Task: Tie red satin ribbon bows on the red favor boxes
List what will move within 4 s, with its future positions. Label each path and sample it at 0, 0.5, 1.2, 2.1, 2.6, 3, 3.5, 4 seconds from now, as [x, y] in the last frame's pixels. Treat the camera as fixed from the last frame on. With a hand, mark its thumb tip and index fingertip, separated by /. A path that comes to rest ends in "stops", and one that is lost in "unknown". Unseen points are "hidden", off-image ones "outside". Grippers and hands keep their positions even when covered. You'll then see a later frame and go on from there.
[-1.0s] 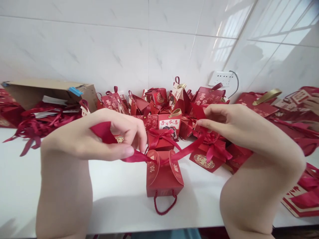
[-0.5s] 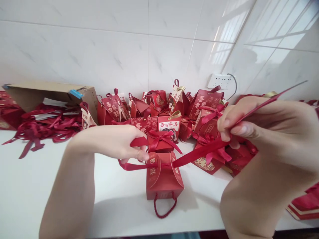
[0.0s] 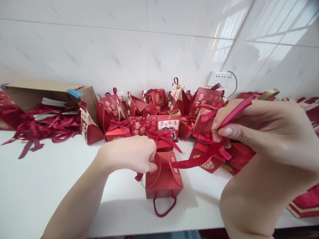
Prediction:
red favor box with cord handle: [163, 175] [163, 175] [157, 176] [166, 179] [164, 190] hidden [164, 184] [170, 173]
red satin ribbon: [187, 163] [186, 157] [184, 157] [181, 164] [183, 169] [188, 189] [149, 156] [161, 139]
left hand: [147, 164]/[142, 169] [148, 164]/[142, 166] [147, 154]/[139, 154] [136, 169]/[124, 162] [115, 157]/[105, 146] unknown
right hand: [214, 129]/[218, 135] [214, 129]/[222, 136] [219, 128]/[224, 133] [224, 113]/[227, 116] [221, 113]/[223, 119] [207, 120]/[209, 126] [182, 106]/[183, 117] [197, 88]/[204, 96]

